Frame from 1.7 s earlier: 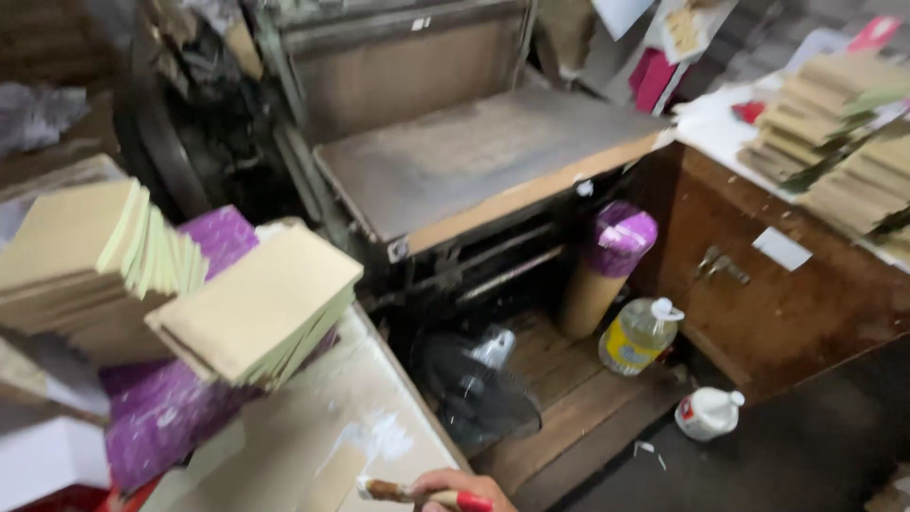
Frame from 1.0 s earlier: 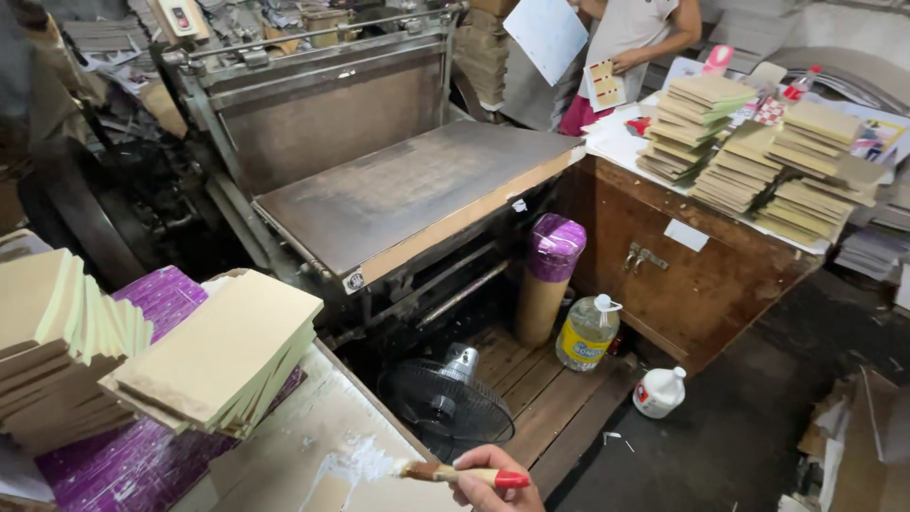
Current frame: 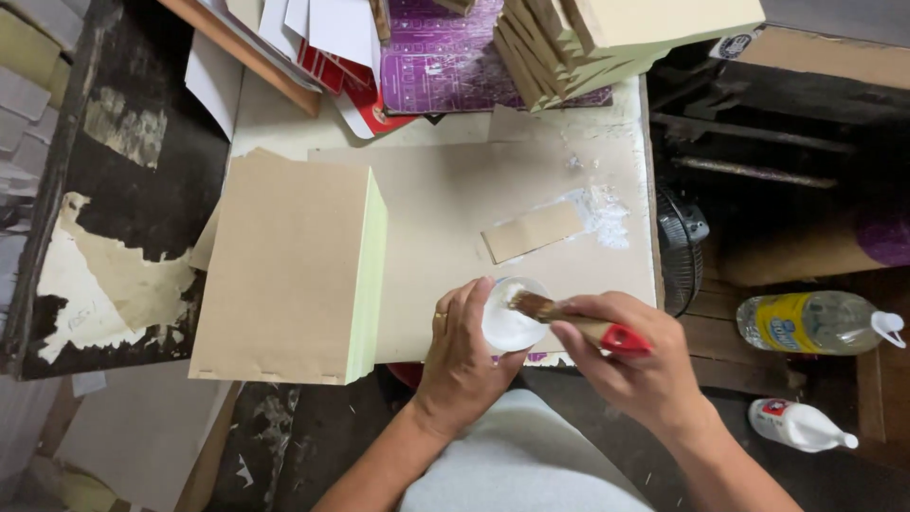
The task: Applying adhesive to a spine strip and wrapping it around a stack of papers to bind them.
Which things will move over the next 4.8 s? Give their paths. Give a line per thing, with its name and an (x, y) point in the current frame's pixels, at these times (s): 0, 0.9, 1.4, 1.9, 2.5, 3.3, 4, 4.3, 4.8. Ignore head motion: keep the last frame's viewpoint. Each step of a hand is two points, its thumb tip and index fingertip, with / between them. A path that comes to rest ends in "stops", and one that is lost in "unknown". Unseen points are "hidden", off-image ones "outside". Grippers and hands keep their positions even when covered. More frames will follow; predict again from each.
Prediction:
red-tipped glue brush: (576, 321) (618, 304) (622, 280) (664, 249) (586, 221) (601, 197) (601, 225) (601, 225) (621, 210)
small white glue cup: (512, 316) (531, 308) (532, 302) (481, 229) (469, 190) stops
left hand: (529, 347)/(484, 279) (540, 341)/(510, 269) (540, 334)/(513, 262) (512, 256)/(447, 202) (486, 264)/(495, 238) (489, 255)/(495, 237) stops
right hand: (560, 331)/(565, 306) (610, 307)/(605, 299) (654, 258)/(636, 278) (692, 240)/(672, 252) (578, 224)/(577, 216) (587, 203)/(586, 199) (588, 235)/(586, 228) (600, 229)/(597, 220) (624, 206)/(621, 199)

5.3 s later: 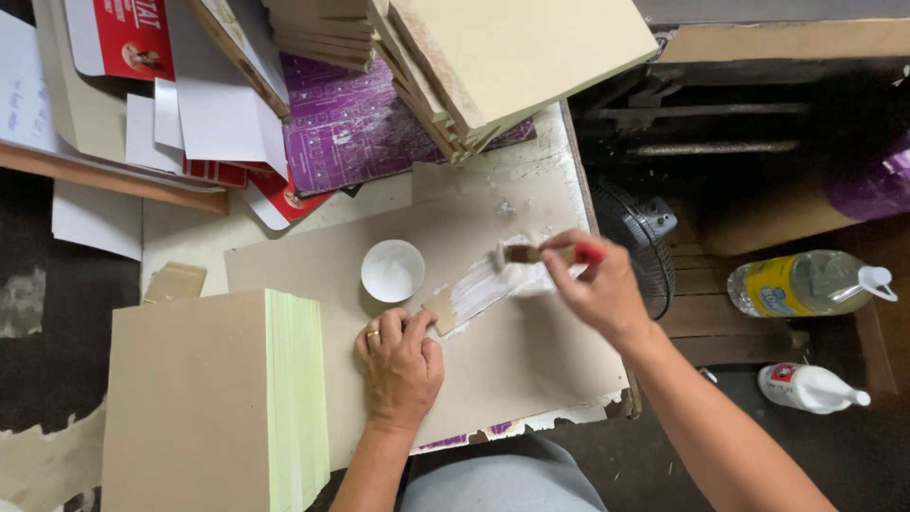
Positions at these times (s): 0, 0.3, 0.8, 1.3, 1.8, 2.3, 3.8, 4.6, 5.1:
red-tipped glue brush: (549, 255) (561, 276) (578, 275) (564, 272) (476, 318) (489, 310) (431, 368) (481, 323) (429, 336)
left hand: (424, 339)/(430, 317) (425, 339)/(430, 317) (425, 341)/(431, 321) (419, 344)/(421, 326) (402, 342)/(389, 310) (400, 341)/(387, 309) (395, 339)/(383, 308) (385, 341)/(373, 306) (388, 342)/(372, 303)
right hand: (551, 252)/(548, 245) (563, 275)/(560, 267) (567, 279)/(566, 271) (552, 278)/(552, 269) (477, 323)/(475, 310) (482, 315)/(479, 309) (424, 370)/(427, 355) (458, 329)/(463, 321) (427, 341)/(427, 324)

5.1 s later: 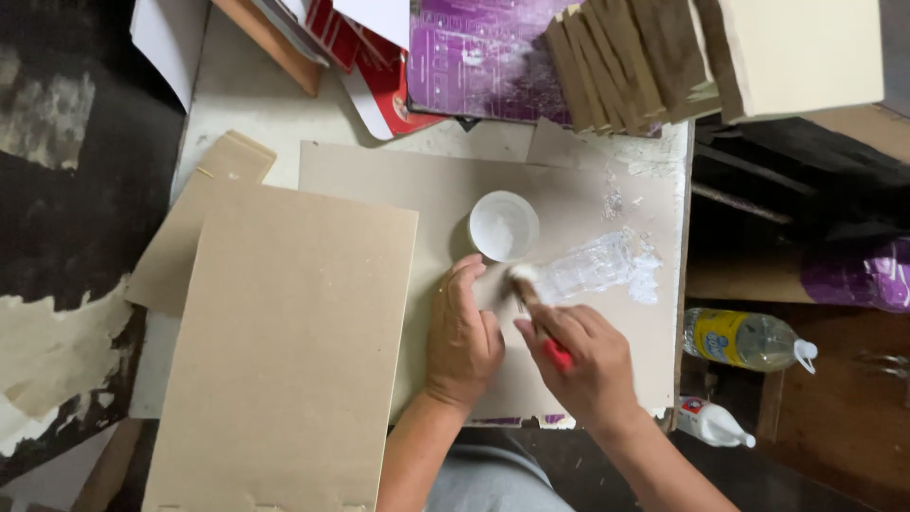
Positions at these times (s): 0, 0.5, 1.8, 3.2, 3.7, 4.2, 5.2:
red-tipped glue brush: (542, 317) (596, 324) (765, 307) (855, 409) (791, 477) stops
brown paper spine strip: (574, 269) (574, 269) (574, 269) (574, 269) (574, 269) (574, 269) (550, 290)
left hand: (478, 309)/(478, 262) (478, 308)/(479, 262) (523, 324)/(536, 301) (546, 330)/(543, 308) (544, 324)/(543, 290) (541, 323)/(539, 286) (528, 323)/(535, 288)
right hand: (537, 322)/(546, 304) (562, 329)/(571, 309) (679, 302)/(676, 290) (719, 372)/(733, 351) (653, 408)/(672, 367) (639, 342)/(654, 309) (590, 318)/(584, 292)

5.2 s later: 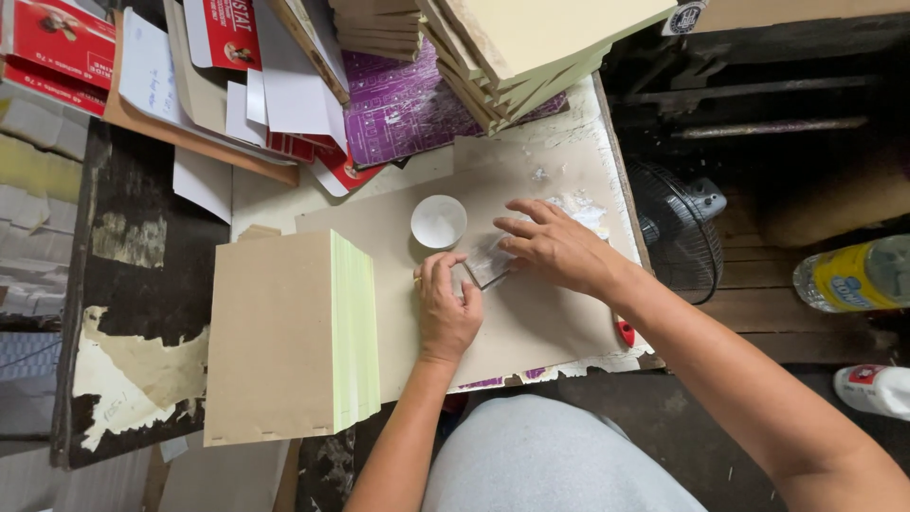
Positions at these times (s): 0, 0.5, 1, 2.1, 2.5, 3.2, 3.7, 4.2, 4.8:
brown paper spine strip: (500, 257) (502, 247) (505, 240) (501, 242) (500, 242) (497, 244) (493, 245) (492, 247) (498, 237)
left hand: (466, 284)/(460, 255) (484, 280)/(457, 252) (486, 265)/(461, 251) (500, 264)/(470, 239) (498, 264)/(469, 239) (501, 265)/(469, 240) (506, 268)/(465, 235) stops
right hand: (516, 266)/(504, 246) (520, 262)/(508, 243) (525, 256)/(514, 239) (513, 259)/(503, 242) (516, 258)/(506, 241) (518, 263)/(513, 252) (516, 263)/(511, 251) (515, 263)/(509, 251) (519, 246)/(517, 236)

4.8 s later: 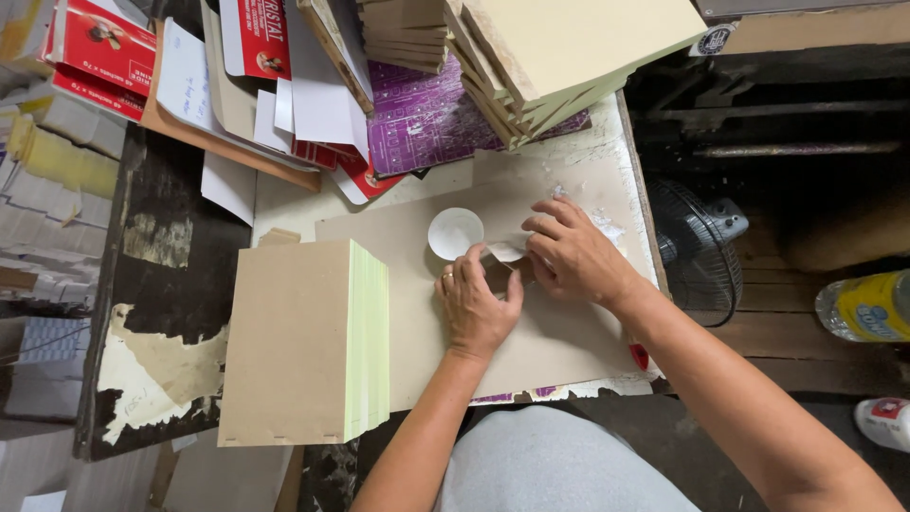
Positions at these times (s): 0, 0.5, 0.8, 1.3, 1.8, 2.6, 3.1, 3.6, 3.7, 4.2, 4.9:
brown paper spine strip: (513, 249) (510, 253) (507, 257) (519, 262) (536, 239) (544, 245) (574, 239) (615, 232) (627, 229) (641, 256) (518, 404)
left hand: (517, 277)/(481, 242) (512, 277)/(483, 244) (502, 279)/(477, 245) (496, 279)/(472, 243) (514, 246)/(508, 205) (535, 247)/(539, 230) (533, 280)/(531, 244) (539, 283)/(530, 249) (541, 284)/(532, 252) (608, 289)/(623, 279) (424, 476)/(432, 443)
right hand: (535, 259)/(533, 250) (521, 267)/(528, 249) (522, 269)/(524, 255) (536, 248)/(543, 236) (558, 265)/(558, 246) (555, 244)/(565, 227) (610, 227)/(618, 228) (663, 224)/(672, 226) (664, 224)/(674, 226) (684, 260)/(693, 250) (606, 387)/(634, 391)

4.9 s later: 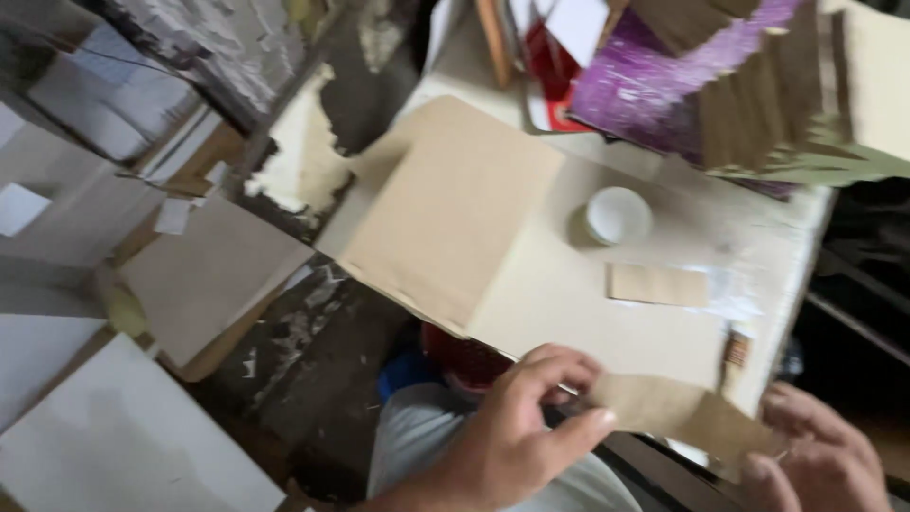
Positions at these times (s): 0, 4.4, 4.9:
brown paper spine strip: (682, 410) (455, 346) (455, 346)
right hand: (751, 441)/(776, 459) (491, 370)/(499, 390) (487, 373)/(495, 392)

